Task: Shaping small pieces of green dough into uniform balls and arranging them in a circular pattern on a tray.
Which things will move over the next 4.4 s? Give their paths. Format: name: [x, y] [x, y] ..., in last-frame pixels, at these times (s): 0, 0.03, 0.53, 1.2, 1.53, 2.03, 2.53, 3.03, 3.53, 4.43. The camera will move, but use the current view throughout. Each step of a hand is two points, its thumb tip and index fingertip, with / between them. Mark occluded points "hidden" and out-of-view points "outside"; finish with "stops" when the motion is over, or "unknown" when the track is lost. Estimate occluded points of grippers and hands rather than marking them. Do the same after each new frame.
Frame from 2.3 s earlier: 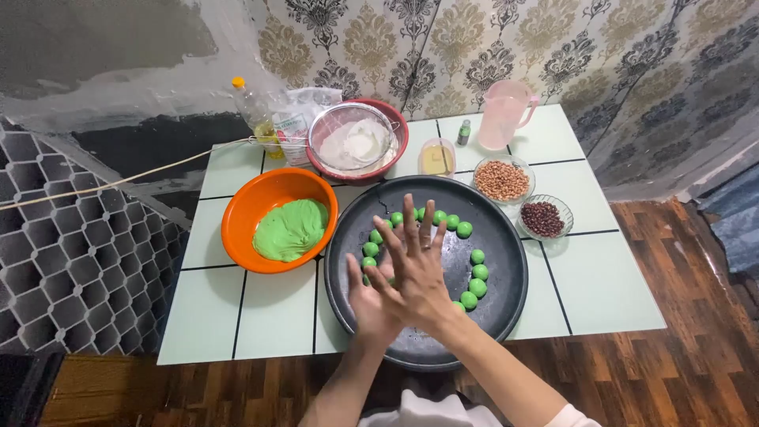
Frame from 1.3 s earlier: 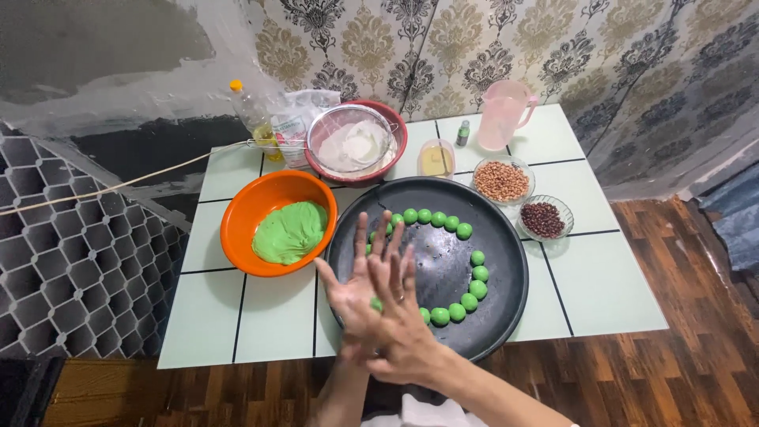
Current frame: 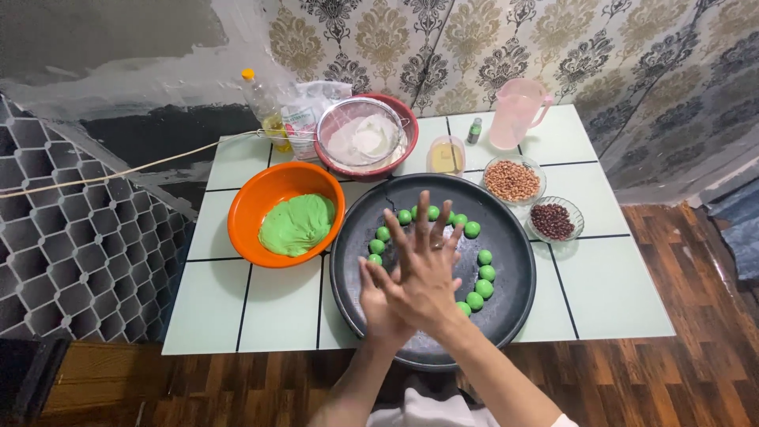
green dough ball: hidden hidden [386, 289] hidden hidden hidden hidden [385, 297] [391, 289] [399, 277]
left hand: [356, 256]/[405, 229] [346, 253]/[396, 225] [326, 248]/[378, 209] [344, 260]/[404, 226] [327, 253]/[379, 215] [341, 261]/[397, 227] [328, 251]/[378, 213] [332, 255]/[381, 220] [370, 256]/[406, 227] [361, 246]/[386, 224]
right hand: [340, 318]/[344, 261] [340, 320]/[342, 263] [350, 310]/[351, 257] [368, 276]/[378, 223] [359, 289]/[379, 232] [369, 279]/[384, 227] [359, 307]/[370, 254] [345, 320]/[351, 263] [393, 253]/[408, 197] [402, 290]/[405, 259]

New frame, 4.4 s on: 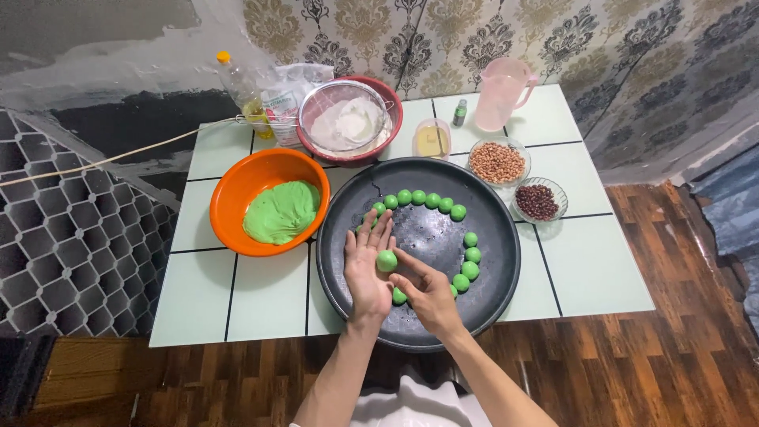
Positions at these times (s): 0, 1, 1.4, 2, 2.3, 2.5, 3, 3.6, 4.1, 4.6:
green dough ball: [387, 261] [387, 273] [390, 275] [395, 279] [384, 269] [390, 274] [433, 272] hidden hidden [389, 268]
left hand: [347, 231]/[373, 207] [357, 238]/[396, 221] [353, 244]/[400, 214] [343, 238]/[390, 210] [344, 233]/[386, 210] [351, 234]/[391, 214] [348, 239]/[396, 208] [331, 236]/[382, 198] [329, 250]/[365, 204] [354, 230]/[393, 213]
right hand: [390, 273]/[392, 243] [393, 271]/[396, 234] [358, 284]/[365, 232] [405, 235]/[410, 200] [395, 286]/[393, 258] [394, 292]/[393, 259] [390, 297]/[410, 228] [354, 288]/[362, 228] [367, 250]/[382, 196] [412, 253]/[412, 223]

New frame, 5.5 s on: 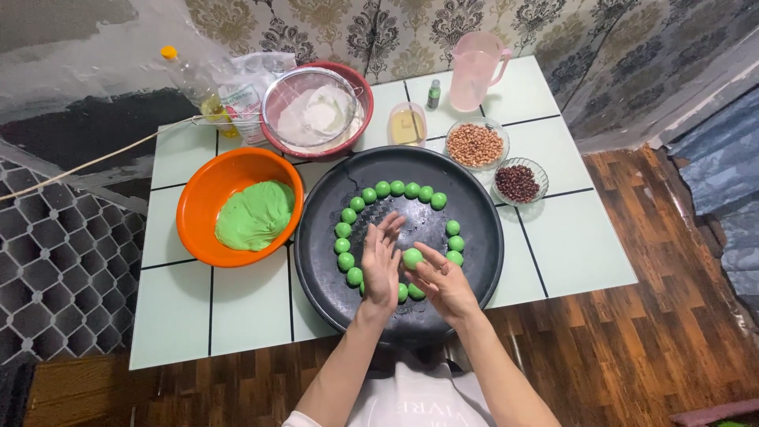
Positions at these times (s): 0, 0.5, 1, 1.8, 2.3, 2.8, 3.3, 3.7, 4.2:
green dough ball: [412, 257] [462, 211] [451, 212] [445, 205] stops
left hand: [366, 225]/[393, 210] [338, 260]/[363, 247] [328, 265]/[354, 252] [330, 272]/[350, 261] [323, 286]/[335, 277] [313, 275]/[333, 264] [279, 230]/[277, 207] [282, 238]/[296, 223] [269, 238]/[281, 217]
right hand: [415, 264]/[415, 244] [452, 218]/[461, 198] [447, 219]/[451, 199] [466, 212]/[455, 202] [454, 207]/[452, 201] [353, 298]/[331, 290] [305, 233]/[290, 219] [297, 238]/[295, 228] [300, 238]/[296, 229]

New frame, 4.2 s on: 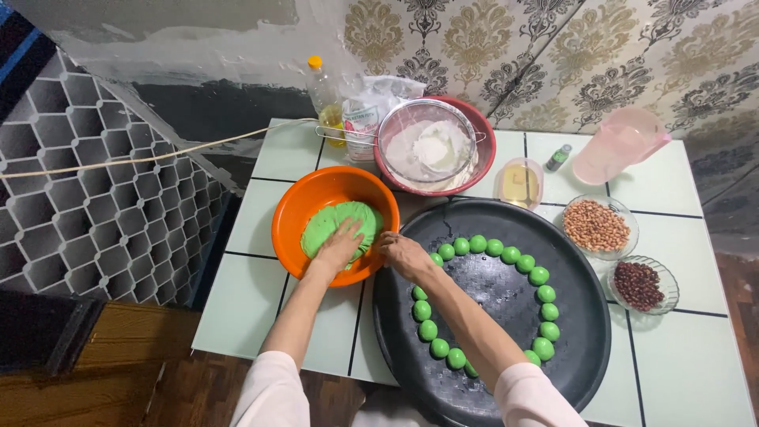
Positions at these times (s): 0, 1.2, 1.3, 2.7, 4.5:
small piece of green dough: hidden hidden hidden [293, 181] [445, 222]
left hand: [345, 255]/[362, 237] [350, 221]/[350, 221] [359, 234]/[345, 226] [315, 186]/[296, 171] [464, 274]/[443, 227]
right hand: [380, 269]/[378, 258] [380, 266]/[376, 256] [380, 267]/[372, 255] [345, 229]/[347, 209] [457, 203]/[462, 188]

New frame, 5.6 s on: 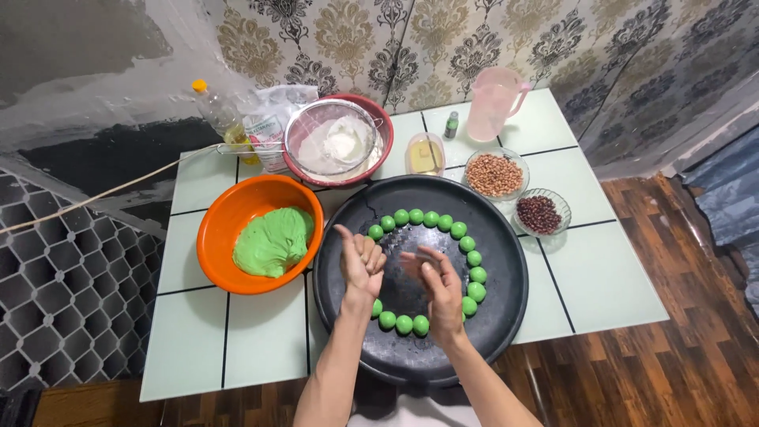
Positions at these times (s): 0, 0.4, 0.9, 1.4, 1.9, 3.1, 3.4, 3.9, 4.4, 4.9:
small piece of green dough: [396, 236] [417, 251] [424, 256] [417, 258] [418, 267] [387, 256] [390, 265] [408, 275] [431, 287] [404, 296]
left hand: [338, 226]/[364, 255] [355, 253]/[419, 237] [386, 262]/[406, 243] [334, 254]/[389, 221] [350, 271]/[375, 218] [388, 236]/[392, 222] [375, 243]/[393, 236] [387, 265]/[388, 232] [429, 281]/[430, 255] [363, 268]/[401, 294]
right hand: [424, 265]/[417, 244] [405, 270]/[413, 234] [428, 257]/[420, 232] [413, 270]/[419, 233] [414, 267]/[432, 232] [412, 273]/[412, 236] [423, 255]/[419, 222] [393, 245]/[407, 205] [480, 241]/[482, 214] [450, 241]/[448, 234]

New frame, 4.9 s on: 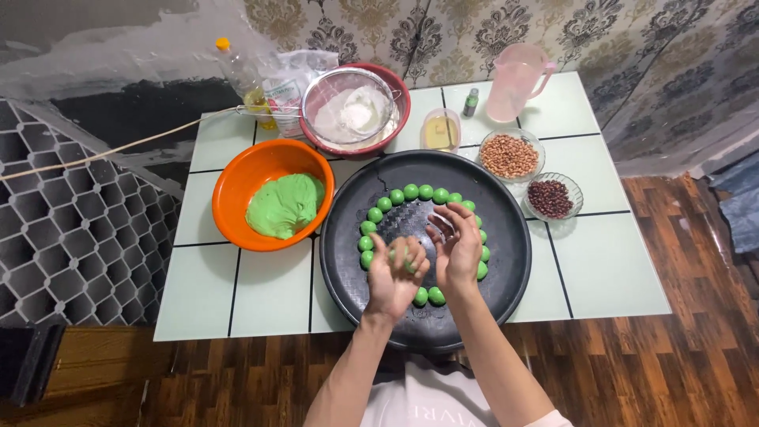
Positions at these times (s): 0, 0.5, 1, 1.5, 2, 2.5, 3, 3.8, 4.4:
small piece of green dough: [403, 261] [403, 259] [403, 258] [402, 256] [402, 267] [401, 277] [404, 267] [403, 271] [403, 274]
left hand: [367, 231]/[401, 259] [396, 224]/[391, 200] [349, 229]/[360, 175] [382, 197]/[390, 179] [393, 242]/[413, 248] [357, 232]/[382, 205] [368, 243]/[380, 190] [389, 249]/[412, 227] [368, 249]/[397, 266]
right hand: [454, 214]/[453, 206] [407, 244]/[407, 215] [396, 238]/[417, 196] [419, 261]/[433, 211] [479, 207]/[468, 197] [408, 203]/[405, 176] [414, 219]/[425, 177] [408, 222]/[446, 188] [435, 234]/[424, 229]

